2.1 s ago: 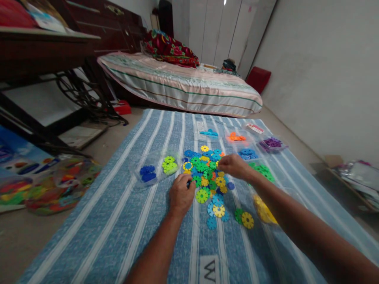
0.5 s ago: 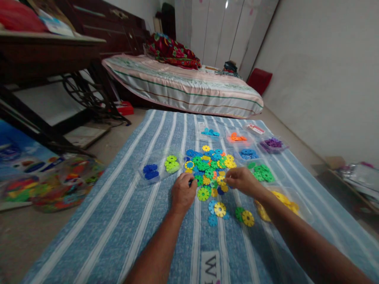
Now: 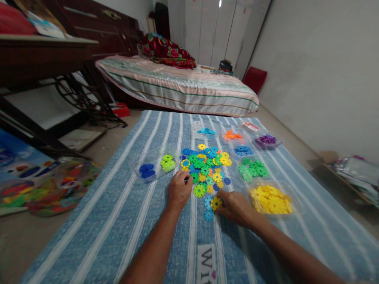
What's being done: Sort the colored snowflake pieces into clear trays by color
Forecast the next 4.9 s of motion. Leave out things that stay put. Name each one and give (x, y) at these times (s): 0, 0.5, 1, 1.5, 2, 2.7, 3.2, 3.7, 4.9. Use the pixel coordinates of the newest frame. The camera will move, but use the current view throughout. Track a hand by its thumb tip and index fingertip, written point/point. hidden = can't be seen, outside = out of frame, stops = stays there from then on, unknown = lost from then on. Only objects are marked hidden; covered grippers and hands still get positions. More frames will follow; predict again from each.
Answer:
yellow snowflake piece: (217, 204) (231, 191) hidden hidden hidden hidden hidden hidden hidden
green snowflake piece: (234, 208) (234, 208) (234, 208) (233, 207) (234, 208) (255, 168) hidden hidden hidden
small blue snowflake piece: (221, 208) (221, 208) (221, 208) (221, 208) (221, 208) (221, 208) (222, 206) (218, 200) hidden
right hand: (219, 210)/(218, 199) (234, 192)/(234, 195) (242, 207)/(242, 206) (235, 213)/(235, 206) (239, 211)/(236, 203) (253, 175)/(254, 169) (224, 211)/(223, 204) (219, 206)/(218, 206) (213, 167)/(212, 169)

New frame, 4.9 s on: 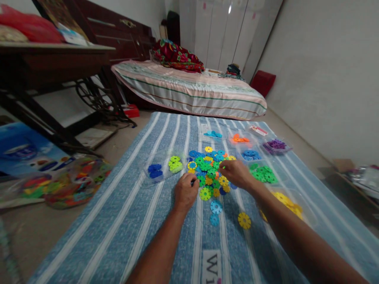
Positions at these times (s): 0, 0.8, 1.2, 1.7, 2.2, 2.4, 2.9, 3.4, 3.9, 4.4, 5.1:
light blue snowflake pieces: (216, 207) (215, 207) (216, 166) hidden hidden hidden hidden hidden hidden hidden hidden
small light blue snowflake piece: (214, 220) (214, 220) (214, 220) (214, 220) (214, 221) (214, 215) (218, 149) hidden hidden hidden hidden
right hand: (220, 170)/(219, 172) (218, 214)/(214, 202) (217, 166)/(219, 168) (214, 197)/(213, 194) (216, 226)/(215, 221) (217, 218)/(216, 220) (217, 148)/(216, 146) (209, 195)/(206, 189) (207, 182)/(209, 179) (232, 171)/(229, 177) (215, 189)/(216, 181)

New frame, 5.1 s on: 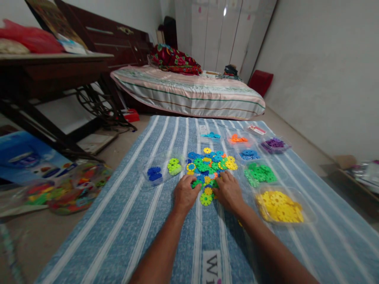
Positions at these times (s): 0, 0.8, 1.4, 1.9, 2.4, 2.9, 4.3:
green snowflake piece: (214, 185) (261, 170) hidden hidden hidden hidden hidden
green snowflake piece: hidden hidden hidden (209, 188) (209, 193) (259, 171) hidden
right hand: (215, 189)/(215, 181) (255, 166)/(254, 168) (215, 195)/(216, 193) (207, 204)/(204, 197) (210, 199)/(209, 192) (253, 168)/(252, 168) (242, 206)/(239, 205)

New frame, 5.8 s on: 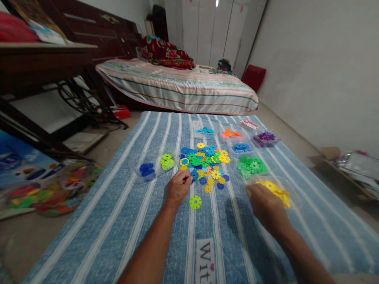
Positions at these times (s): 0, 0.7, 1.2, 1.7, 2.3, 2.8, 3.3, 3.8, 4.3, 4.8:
lime green snowflake piece: (195, 202) (193, 204) (191, 192) (163, 152) hidden hidden hidden hidden hidden hidden
pile of mixed snowflake pieces: (205, 164) (205, 164) (205, 164) (205, 164) (205, 164) (204, 163) (209, 163) (211, 163) (210, 169) (211, 170)
left hand: (190, 177)/(192, 179) (195, 208)/(191, 206) (188, 193)/(188, 197) (160, 153)/(161, 153) (194, 175)/(186, 164) (195, 162)/(185, 155) (198, 160)/(193, 153) (203, 168)/(201, 159) (206, 160)/(204, 153) (229, 162)/(224, 153)
right hand: (256, 193)/(245, 190) (213, 201)/(210, 206) (212, 202)/(208, 206) (212, 201)/(208, 205) (211, 201)/(208, 206) (210, 201)/(206, 205) (210, 198)/(206, 202) (211, 197)/(207, 199) stops

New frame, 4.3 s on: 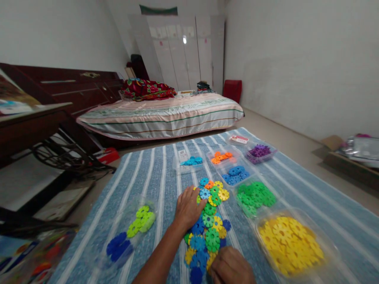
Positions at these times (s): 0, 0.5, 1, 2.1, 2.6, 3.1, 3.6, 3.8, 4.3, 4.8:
pile of mixed snowflake pieces: (207, 221) (208, 224) (205, 225) (211, 228) (209, 236) (203, 241) (199, 249) (196, 252) (193, 260) (188, 267)
left hand: (202, 200)/(199, 191) (230, 197)/(222, 184) (226, 211)/(222, 197) (212, 206)/(204, 192) (209, 228)/(205, 213) (193, 224)/(188, 213) (193, 235)/(195, 218) (189, 240)/(192, 219) (182, 236)/(184, 222) (180, 235)/(183, 226)
right hand: (218, 262)/(212, 274) (216, 267)/(212, 276) (216, 272)/(210, 277) (215, 257)/(217, 262) (211, 249)/(216, 231) (208, 258)/(211, 238) (211, 265)/(207, 250) (211, 272)/(205, 258) (214, 274)/(207, 266) (216, 273)/(208, 265)

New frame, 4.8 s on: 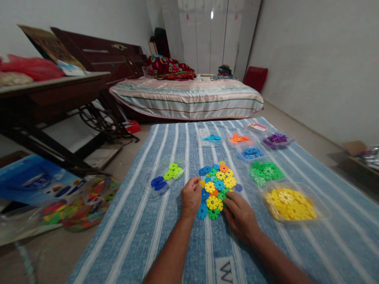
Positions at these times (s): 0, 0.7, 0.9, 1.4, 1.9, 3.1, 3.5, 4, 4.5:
yellow snowflake piece: (220, 175) (220, 175) (220, 175) (222, 184) (287, 200) hidden hidden hidden hidden
yellow snowflake piece: (210, 187) (210, 187) (210, 187) (210, 187) (210, 187) (213, 192) (235, 193) hidden hidden
left hand: (200, 184)/(201, 179) (201, 182)/(198, 177) (204, 182)/(199, 177) (205, 183)/(203, 179) (212, 190)/(208, 183) (211, 188)/(213, 192) (207, 184)/(209, 186) stops
right hand: (226, 208)/(221, 202) (225, 202)/(220, 197) (217, 191)/(214, 185) (222, 186)/(220, 189) (285, 207)/(287, 205) (217, 191)/(215, 192) (240, 191)/(238, 194) (258, 203)/(256, 199) (212, 206)/(212, 200)

